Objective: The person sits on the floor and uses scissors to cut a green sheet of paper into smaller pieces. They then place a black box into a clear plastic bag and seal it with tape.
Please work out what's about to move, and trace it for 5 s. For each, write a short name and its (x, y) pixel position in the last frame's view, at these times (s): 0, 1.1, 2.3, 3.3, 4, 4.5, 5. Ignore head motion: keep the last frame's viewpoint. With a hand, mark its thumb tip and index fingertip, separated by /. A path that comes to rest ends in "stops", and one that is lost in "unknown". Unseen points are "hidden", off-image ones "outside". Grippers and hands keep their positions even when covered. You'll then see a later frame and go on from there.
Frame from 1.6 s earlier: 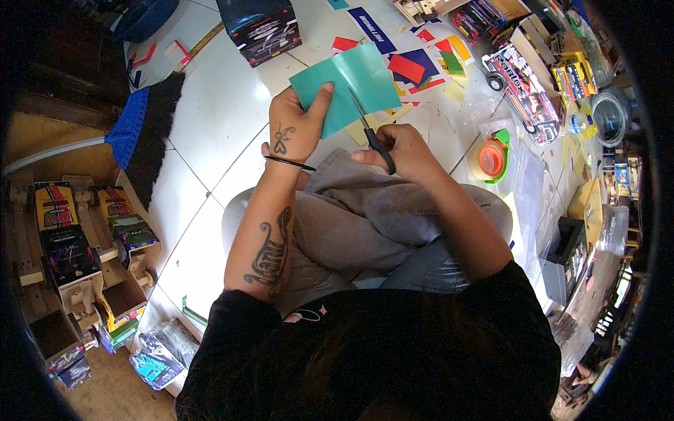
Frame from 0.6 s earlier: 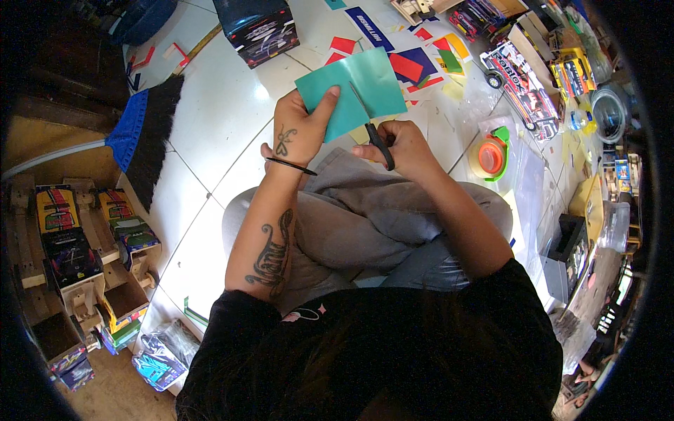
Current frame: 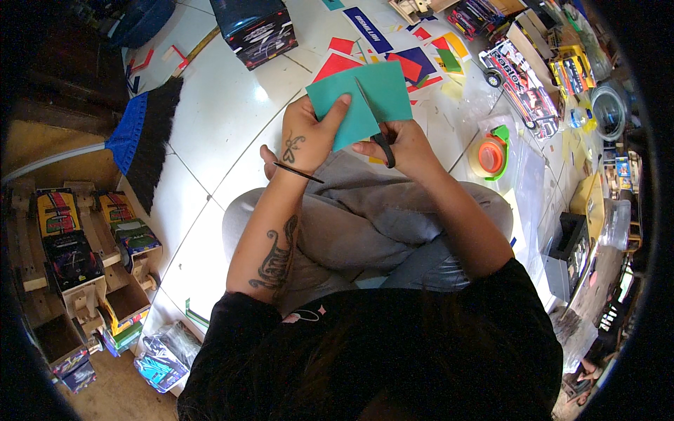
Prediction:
green paper sheet: (358, 102) (362, 109) (309, 98) (330, 145) (323, 83) outside (340, 3)
scissors: (377, 128) (383, 126) (375, 137) (413, 102) (426, 92) (418, 108) (453, 98)
left hand: (351, 99)/(347, 105) (361, 104)/(354, 109) (317, 89)/(324, 87) (325, 141)/(295, 130) (306, 89)/(306, 89) (317, 11)/(318, 18) (259, 140)/(268, 126)
right hand: (354, 149)/(367, 134) (361, 140)/(367, 116) (360, 159)/(374, 144) (398, 120)/(424, 119) (407, 102)/(430, 106) (395, 118)/(414, 119) (447, 111)/(468, 84)

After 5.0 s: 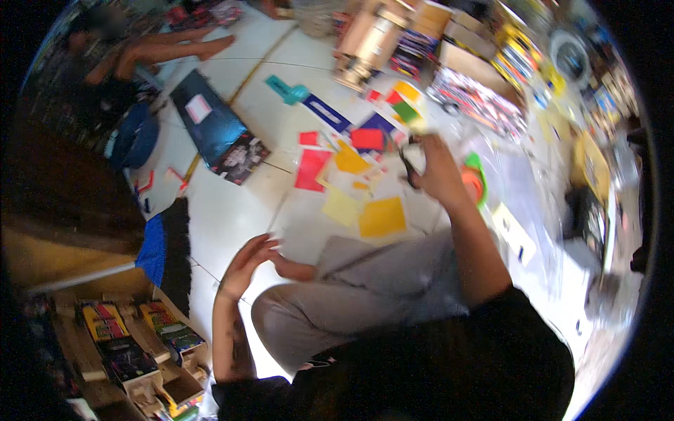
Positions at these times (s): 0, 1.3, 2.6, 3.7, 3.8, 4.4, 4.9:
scissors: (406, 163) (523, 252) (523, 252) (523, 252) (523, 252) (523, 252) (515, 251)
black box-shaped toy bus: (218, 126) (218, 126) (238, 183) (270, 409) (285, 401) (245, 355) (257, 365)
left hand: (262, 251)/(267, 236) (217, 241)/(217, 234) (212, 180)/(216, 171) (262, 375)/(236, 360) (284, 368)/(271, 358) (307, 373)/(290, 361) (309, 383)/(286, 373)
right hand: (406, 176)/(417, 141) (540, 203)/(551, 189) (242, 139)/(243, 141) (337, 419)/(284, 350) (355, 399)/(308, 345) (465, 253)/(483, 221) (512, 243)/(521, 232)

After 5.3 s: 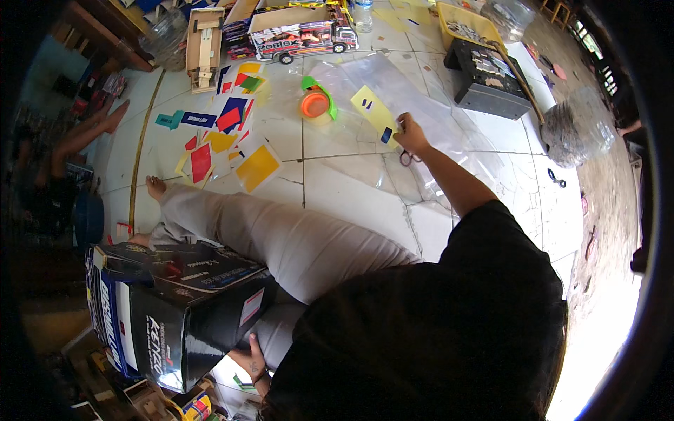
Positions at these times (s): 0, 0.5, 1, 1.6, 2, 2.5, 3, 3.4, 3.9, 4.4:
scissors: (406, 154) (350, 195) (345, 192) stops
pale yellow backing paper strip: (376, 116) (363, 126) (337, 118) (549, 177) (555, 173) stops
clear plastic bag: (398, 128) (398, 128) (398, 128) (398, 128) (398, 128) (394, 128) (394, 133) (337, 161) (279, 295) (225, 350)
left hand: (251, 335)/(227, 336) (245, 333)/(222, 334) (243, 336)/(225, 335) (239, 334)/(218, 336) (240, 345)/(219, 347) (288, 339)/(283, 329) (284, 323)/(282, 312) (313, 241)/(315, 213) (203, 395)/(196, 378) outside
right hand: (394, 137)/(395, 124) (329, 188)/(323, 175) (350, 144)/(355, 120) (543, 171)/(556, 185) (396, 174)/(398, 144) (404, 148)/(412, 129) (436, 109)/(438, 109) (329, 229)/(309, 209) (369, 163)/(371, 165) (334, 232)/(340, 228)

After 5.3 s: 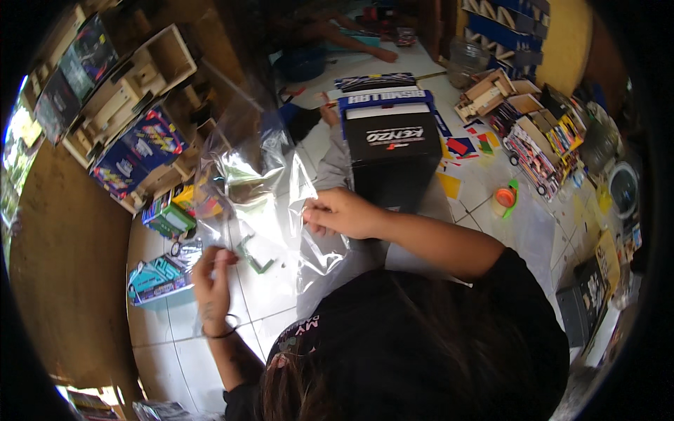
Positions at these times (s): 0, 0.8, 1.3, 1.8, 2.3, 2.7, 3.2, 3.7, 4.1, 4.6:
clear plastic bag: (269, 195) (256, 208) (261, 213) (279, 226) (264, 211) (267, 205) (281, 195) (265, 220) (263, 225) (262, 227)
left hand: (227, 256)/(230, 256) (286, 206)/(297, 219) (299, 216)/(286, 192) (233, 234)/(234, 238) (259, 220)/(265, 233) (246, 190)/(264, 202) (310, 221)/(309, 235) (304, 234)/(309, 245) (293, 257)/(294, 261) (248, 271)/(246, 274)
right hand: (303, 212)/(321, 227) (318, 238)/(324, 239) (314, 267)/(323, 265) (332, 281)/(333, 275) (304, 260)/(309, 234) (308, 240)/(309, 220) (317, 234)/(326, 237) (313, 241)/(319, 247) (316, 225)/(326, 236) (282, 192)/(280, 199)

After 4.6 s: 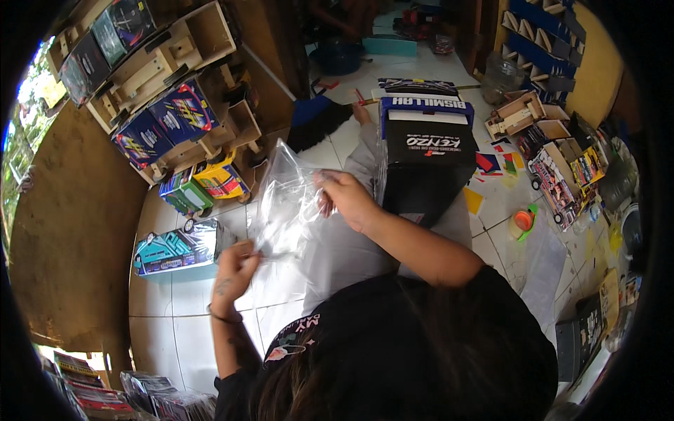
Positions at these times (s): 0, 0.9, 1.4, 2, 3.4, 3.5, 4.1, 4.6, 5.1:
clear plastic bag: (286, 216) (284, 233) (356, 21) hidden (632, 207) (629, 203) (535, 56) (424, 5) (411, 73)
left hand: (263, 258)/(262, 260) (233, 232)/(229, 241) outside (595, 113)/(594, 104) (570, 211)/(567, 196) (570, 211)/(553, 203) outside outside (363, 75)/(358, 78)
right hand: (311, 183)/(307, 190) (295, 230)/(289, 202) unknown

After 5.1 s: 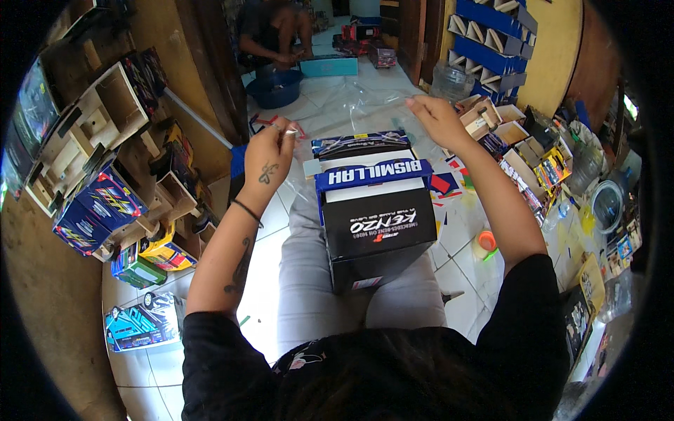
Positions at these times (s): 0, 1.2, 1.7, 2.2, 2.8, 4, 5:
black box-shaped toy bus: (373, 210) (382, 196) (399, 214) (387, 216) (381, 253) (345, 271) (356, 262)
clear plastic bag: (353, 121) (430, 160) (411, 182) (401, 210) (380, 229) (329, 245) (365, 229)
left hand: (295, 132)/(289, 136) (299, 210)/(304, 213) (310, 224)/(311, 222) (286, 224)/(289, 216) (328, 275)/(318, 258) (258, 358)/(265, 338) (176, 190)/(159, 196)
right hand: (408, 105)/(422, 115) (405, 188)/(398, 194) (426, 267)/(421, 274) (425, 269)/(421, 277) (430, 272)/(427, 280) (326, 314)/(331, 294) (558, 145)/(555, 148)

